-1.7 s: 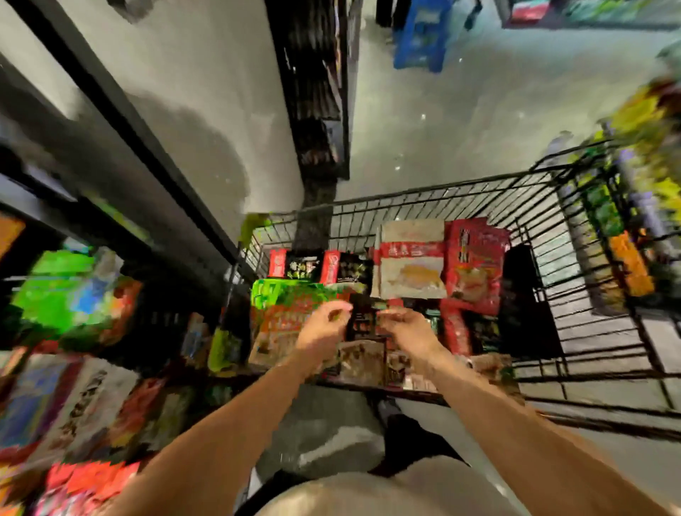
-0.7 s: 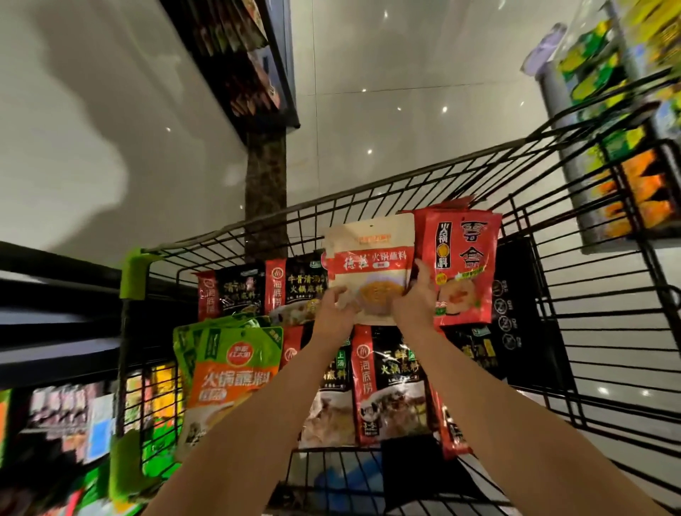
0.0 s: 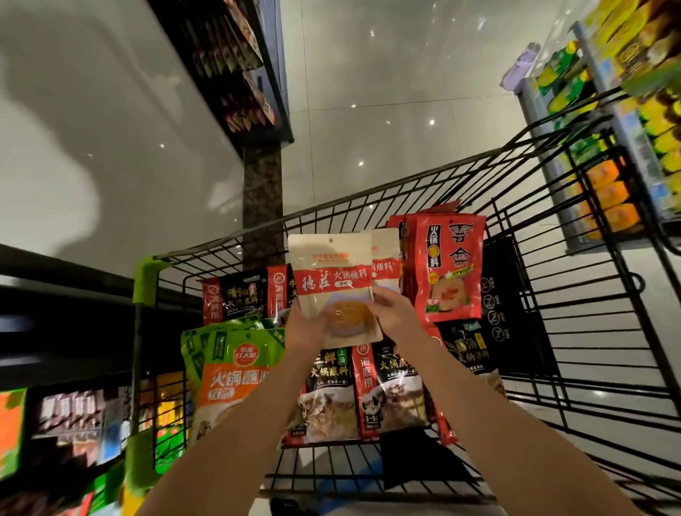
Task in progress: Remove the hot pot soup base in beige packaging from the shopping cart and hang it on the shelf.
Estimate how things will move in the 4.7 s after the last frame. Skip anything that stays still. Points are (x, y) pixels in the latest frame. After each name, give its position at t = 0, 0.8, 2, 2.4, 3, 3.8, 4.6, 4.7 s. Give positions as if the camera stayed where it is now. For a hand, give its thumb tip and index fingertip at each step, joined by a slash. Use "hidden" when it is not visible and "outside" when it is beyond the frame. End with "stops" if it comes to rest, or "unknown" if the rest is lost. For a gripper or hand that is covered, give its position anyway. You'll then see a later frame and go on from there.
beige hot pot soup base packets: (336, 287) (338, 283) (325, 287) (329, 280) (309, 288) (135, 448) outside outside
left hand: (337, 305)/(319, 296) (329, 302)/(312, 295) (327, 304)/(305, 290) (326, 298)/(303, 285) (288, 309)/(261, 299) (70, 448)/(89, 421) outside outside
right hand: (373, 305)/(364, 301) (383, 293)/(381, 276) (351, 279)/(357, 270) (366, 279)/(391, 269) (372, 287)/(376, 269) (180, 433)/(191, 378) outside outside

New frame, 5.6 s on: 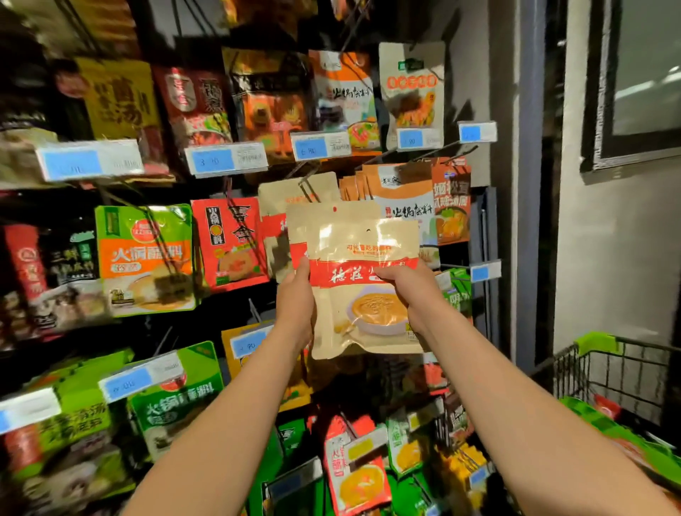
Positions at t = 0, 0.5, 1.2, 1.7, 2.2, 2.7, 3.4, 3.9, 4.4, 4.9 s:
beige hot pot soup base packets: (360, 280) (349, 257) (349, 235) (349, 232) (351, 240) (348, 235) (341, 240) (331, 247) (342, 250) (345, 251)
left hand: (307, 256)/(325, 268) (291, 221)/(302, 227) (291, 204)/(300, 211) (293, 198)/(301, 205) (297, 190)/(299, 197) (296, 185)/(297, 193) (292, 216)/(304, 228) (280, 220)/(286, 227) (295, 220)/(279, 217) (294, 211)/(301, 214)
right hand: (369, 267)/(386, 259) (366, 247)/(369, 235) (362, 229)/(368, 219) (363, 226)/(365, 218) (365, 233)/(368, 223) (359, 228)/(364, 221) (357, 228)/(360, 217) (341, 235)/(344, 225) (353, 237)/(358, 228) (357, 237)/(361, 226)

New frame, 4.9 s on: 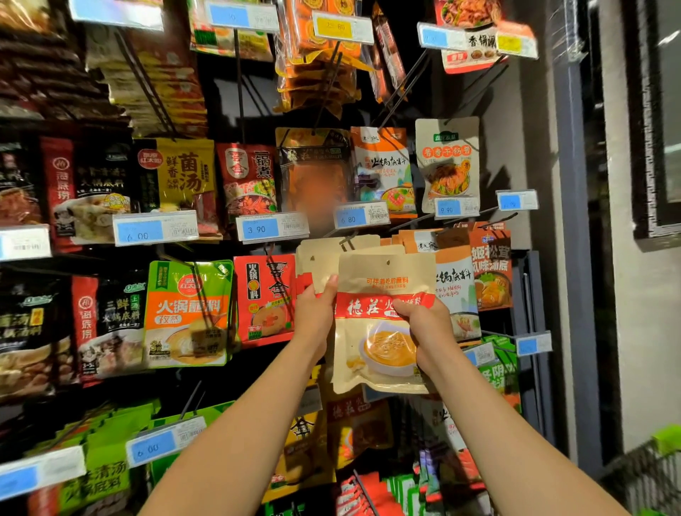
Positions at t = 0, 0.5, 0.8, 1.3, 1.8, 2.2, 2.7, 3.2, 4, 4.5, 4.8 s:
beige hot pot soup base packets: (381, 318) (383, 310) (381, 307) (381, 308) (366, 309) (371, 313) (370, 302) (363, 296) (362, 289) stops
left hand: (332, 275)/(338, 278) (334, 253)/(339, 263) (334, 248)/(337, 258) (330, 254)/(335, 273) (325, 274)/(331, 293) (331, 287)/(313, 280) (327, 260)/(338, 290) (323, 256)/(333, 275) (329, 239)/(334, 257) (324, 248)/(329, 268) (346, 290)/(345, 295)
right hand: (394, 305)/(398, 293) (403, 302)/(403, 290) (397, 293)/(401, 281) (398, 289)/(407, 281) (379, 289)/(381, 285) (384, 291)/(386, 289) (393, 277)/(387, 285) (394, 273)/(382, 284) (388, 262)/(380, 276) (385, 270)/(377, 281) (381, 281)/(380, 287)

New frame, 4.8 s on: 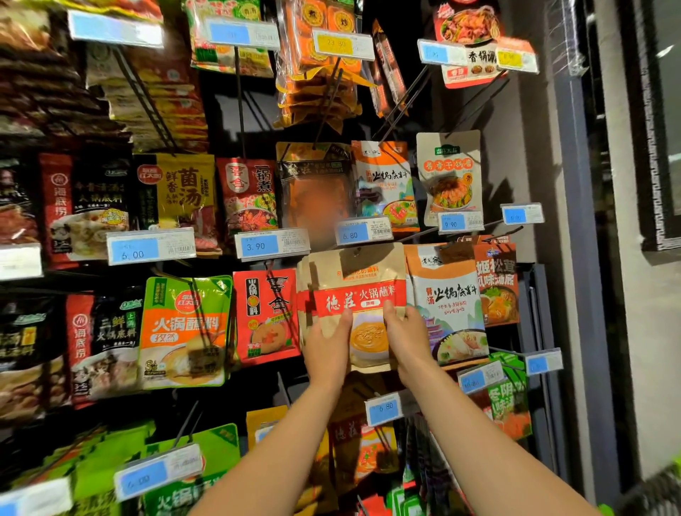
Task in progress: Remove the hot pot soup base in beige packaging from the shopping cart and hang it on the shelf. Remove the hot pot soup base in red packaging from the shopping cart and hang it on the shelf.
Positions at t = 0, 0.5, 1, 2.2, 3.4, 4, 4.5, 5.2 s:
left hand: (348, 309)/(346, 313) (341, 309)/(339, 316) (344, 362)/(341, 351) outside unknown
right hand: (384, 298)/(383, 305) (373, 313)/(373, 323) (397, 348)/(396, 349) outside unknown

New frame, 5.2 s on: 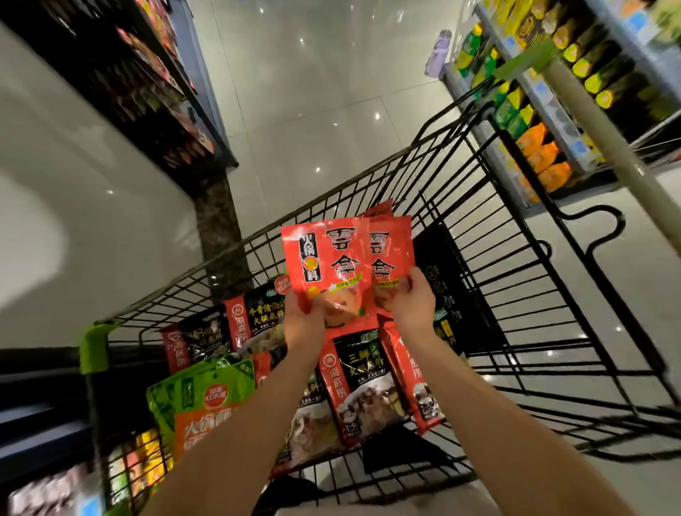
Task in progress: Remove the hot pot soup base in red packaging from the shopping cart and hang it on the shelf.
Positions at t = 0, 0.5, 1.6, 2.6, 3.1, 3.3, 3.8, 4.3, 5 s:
red hot pot soup base packets: (340, 273) (355, 292) (350, 260) (295, 310) outside outside outside outside hidden
left hand: (320, 298)/(313, 295) (318, 290)/(318, 297) (352, 276)/(328, 267) (274, 325)/(252, 325) outside/(85, 497) outside outside outside unknown
right hand: (407, 279)/(396, 272) (396, 295)/(391, 282) (385, 271)/(402, 261) (345, 284)/(336, 284) (137, 488)/(141, 452) outside outside outside unknown

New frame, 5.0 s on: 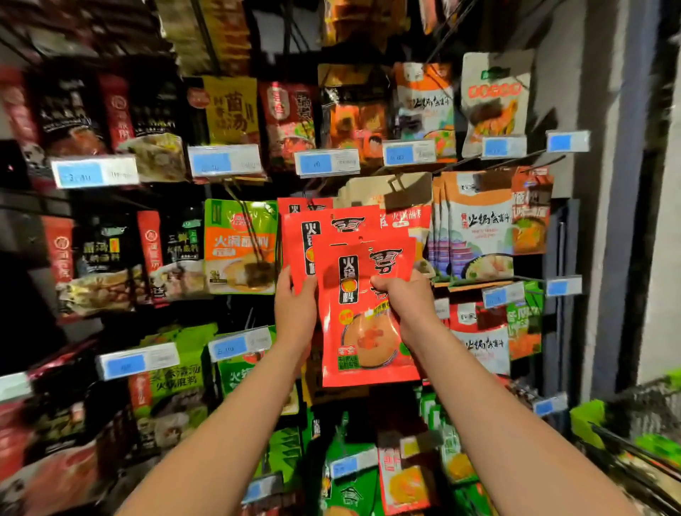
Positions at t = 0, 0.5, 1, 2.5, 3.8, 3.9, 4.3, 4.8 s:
red hot pot soup base packets: (362, 303) (361, 269) (355, 262) (359, 260) (356, 256) (355, 255) (350, 254) (337, 260)
left hand: (317, 272)/(314, 263) (304, 203)/(313, 215) (299, 192)/(304, 211) (308, 196)/(313, 218) (299, 187)/(297, 198) (300, 189)/(300, 202) (305, 208)/(316, 221) (291, 225)/(302, 244)
right hand: (372, 285)/(379, 275) (361, 244)/(370, 243) (363, 242)/(371, 238) (371, 235)/(373, 234) (365, 228)/(370, 230) (362, 226)/(369, 226) (364, 225)/(367, 222) (350, 234)/(352, 230)

